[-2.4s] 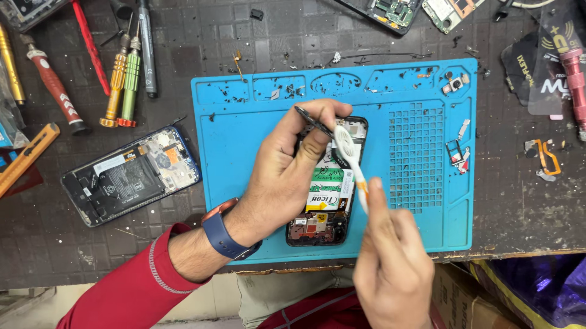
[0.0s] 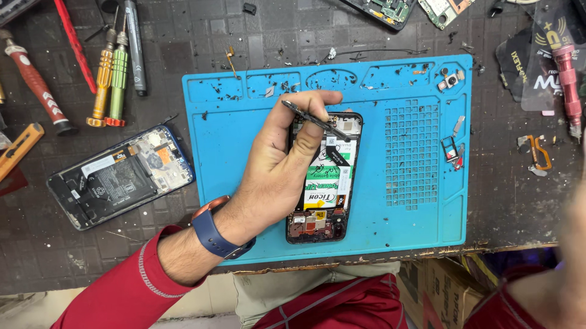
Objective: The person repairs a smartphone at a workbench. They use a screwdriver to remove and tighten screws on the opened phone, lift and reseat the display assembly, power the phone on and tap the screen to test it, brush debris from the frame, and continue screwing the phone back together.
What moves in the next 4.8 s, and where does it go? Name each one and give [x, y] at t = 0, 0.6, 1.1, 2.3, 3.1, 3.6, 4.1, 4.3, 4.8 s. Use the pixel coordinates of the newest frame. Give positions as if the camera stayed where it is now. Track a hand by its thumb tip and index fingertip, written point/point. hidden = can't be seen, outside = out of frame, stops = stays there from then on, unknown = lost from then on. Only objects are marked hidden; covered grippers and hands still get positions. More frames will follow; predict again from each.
black plastic speaker cover: [317, 122] [355, 116] [350, 116] [339, 134] [330, 125] [340, 129] [343, 130] [344, 131] [347, 139]
opened phone with green and white battery: [324, 178] [329, 177] [331, 175] [330, 176] [330, 178] [334, 177] [337, 180] [338, 180] [336, 187]
left hand: [320, 123]/[325, 119] [334, 140]/[318, 99] [315, 147]/[330, 95] [312, 118]/[336, 101] [318, 120]/[334, 100] [317, 124]/[335, 105] [319, 128]/[340, 112] [322, 133]/[342, 115] [336, 134]/[354, 118]
right hand: [490, 169]/[522, 145] [378, 117]/[382, 96] [384, 114]/[381, 102] [369, 122]/[375, 112] [363, 136]/[360, 116] [376, 126]/[376, 110] [379, 125]/[373, 115] [376, 128]/[374, 126] [371, 135]/[368, 129]

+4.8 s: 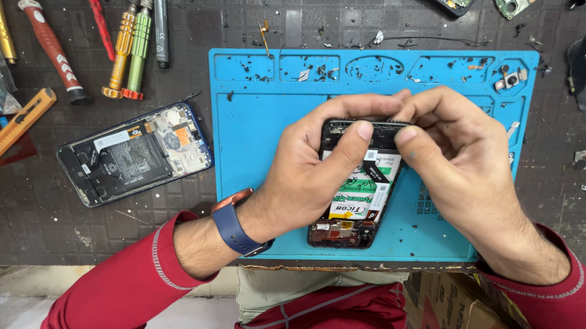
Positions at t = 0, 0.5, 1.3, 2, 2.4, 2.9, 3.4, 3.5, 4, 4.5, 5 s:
black plastic speaker cover: [375, 135] [377, 139] [364, 127] [372, 132] [371, 139] [376, 151] [376, 129] [378, 126] [376, 131] [368, 125] [376, 135]
opened phone with green and white battery: [357, 186] [360, 190] [365, 189] [355, 186] [355, 191] [355, 198] [359, 184] [359, 183] [360, 187] [354, 181] [356, 185]
left hand: [366, 129]/[386, 113] [362, 133]/[392, 117] [336, 145]/[384, 88] [344, 129]/[391, 105] [344, 129]/[393, 120] [356, 139]/[397, 135] [352, 117]/[396, 114] [355, 116]/[402, 111] [345, 130]/[392, 120] [331, 120]/[374, 107] [358, 142]/[366, 128]
right hand: [401, 134]/[398, 126] [400, 134]/[404, 129] [385, 134]/[391, 110] [395, 130]/[410, 106] [395, 136]/[416, 115] [401, 144]/[404, 127] [399, 134]/[407, 113] [400, 130]/[409, 112] [405, 133]/[415, 120] [401, 130]/[398, 106] [402, 132]/[401, 122]

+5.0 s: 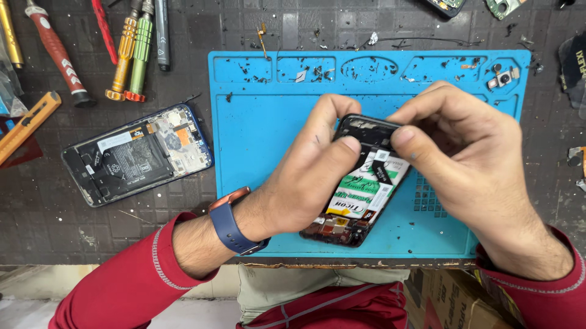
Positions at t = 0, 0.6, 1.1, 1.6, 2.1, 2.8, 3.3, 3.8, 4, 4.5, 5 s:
black plastic speaker cover: [375, 133] [412, 132] [404, 156] stops
opened phone with green and white battery: [355, 183] [357, 165] [348, 168] [354, 162] [349, 158] stops
pink metal screwdriver: hidden hidden outside outside [541, 178] [499, 170] [467, 178] [473, 173] [462, 173] [448, 179] [457, 176]
left hand: [357, 141]/[364, 127] [365, 146]/[375, 105] [363, 203]/[371, 98] [358, 193]/[388, 115] [354, 192]/[384, 116] [359, 197]/[386, 116] [357, 194]/[387, 118] stops
right hand: [400, 131]/[399, 121] [553, 87]/[533, 84] outside outside [511, 175]/[557, 163] [463, 166]/[565, 167] [457, 170]/[490, 168] [443, 172]/[519, 168] [444, 180]/[508, 171] [433, 176]/[479, 183] [434, 174]/[493, 176]

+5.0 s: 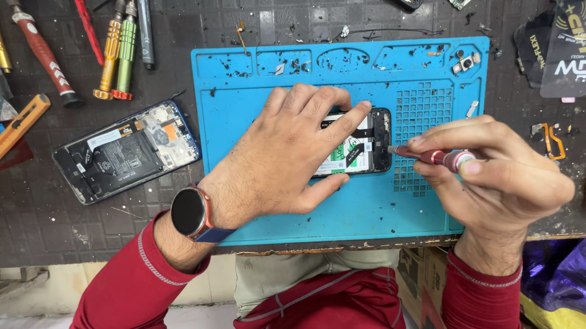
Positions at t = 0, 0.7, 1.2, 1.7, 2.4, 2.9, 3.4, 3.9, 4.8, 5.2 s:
pink metal screwdriver: [432, 156] [573, 187] [534, 195] [540, 186] [440, 77] [442, 78] [436, 110] [417, 117] [408, 121] [414, 112]
left hand: [341, 181]/[361, 105] [334, 180]/[375, 131] [332, 179]/[373, 131] [336, 181]/[373, 128] [341, 184]/[373, 133] [339, 184]/[373, 133] [340, 184]/[372, 132] [342, 187]/[377, 135] [339, 186]/[372, 136] [339, 185]/[371, 136]
right hand: [412, 157]/[463, 152] [568, 180]/outside [528, 186]/outside [516, 176]/outside [418, 88]/[488, 43] [422, 95]/[494, 48] [415, 113]/[518, 87] [409, 127]/[495, 97] [401, 133]/[439, 122] [405, 120]/[456, 99]

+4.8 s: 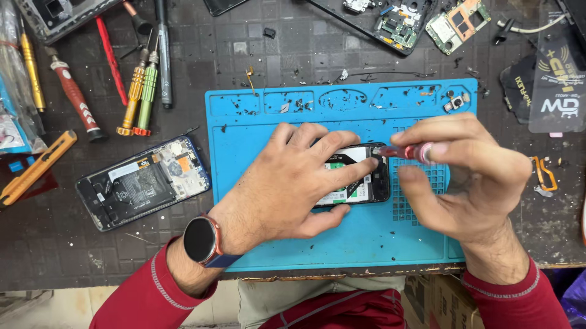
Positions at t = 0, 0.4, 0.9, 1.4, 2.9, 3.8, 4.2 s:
pink metal screwdriver: [406, 152] [411, 144] [410, 152] [404, 158] [392, 164] [531, 228] [544, 234]
left hand: [342, 211]/[373, 165] [342, 210]/[372, 165] [345, 210]/[374, 164] [341, 209]/[369, 163] [342, 209]/[361, 163] [337, 206]/[367, 160] [338, 206]/[367, 160]
right hand: [400, 162]/[435, 154] [403, 151]/[449, 134] [401, 159]/[442, 150] [388, 167]/[431, 161] [367, 158]/[406, 163] [502, 211]/outside [501, 223]/outside

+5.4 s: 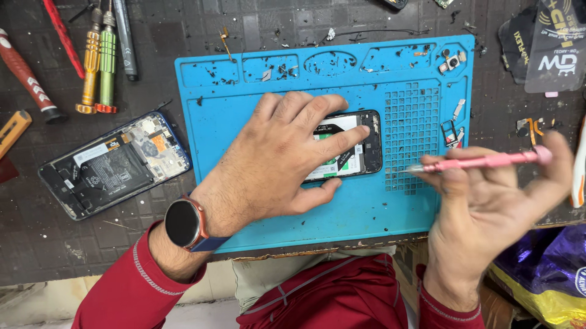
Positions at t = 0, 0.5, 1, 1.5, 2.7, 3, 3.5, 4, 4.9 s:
pink metal screwdriver: [481, 162] [439, 153] [442, 154] [445, 157] [422, 191] [414, 193] [401, 194] [410, 192] [398, 190]
right hand: [453, 168]/[542, 153] [417, 156]/[490, 126] [419, 155]/[494, 130] [417, 157]/[495, 134] [403, 192]/[475, 206] [403, 196]/[456, 201] [392, 194]/[437, 202] [395, 194]/[440, 204] [377, 188]/[435, 203]

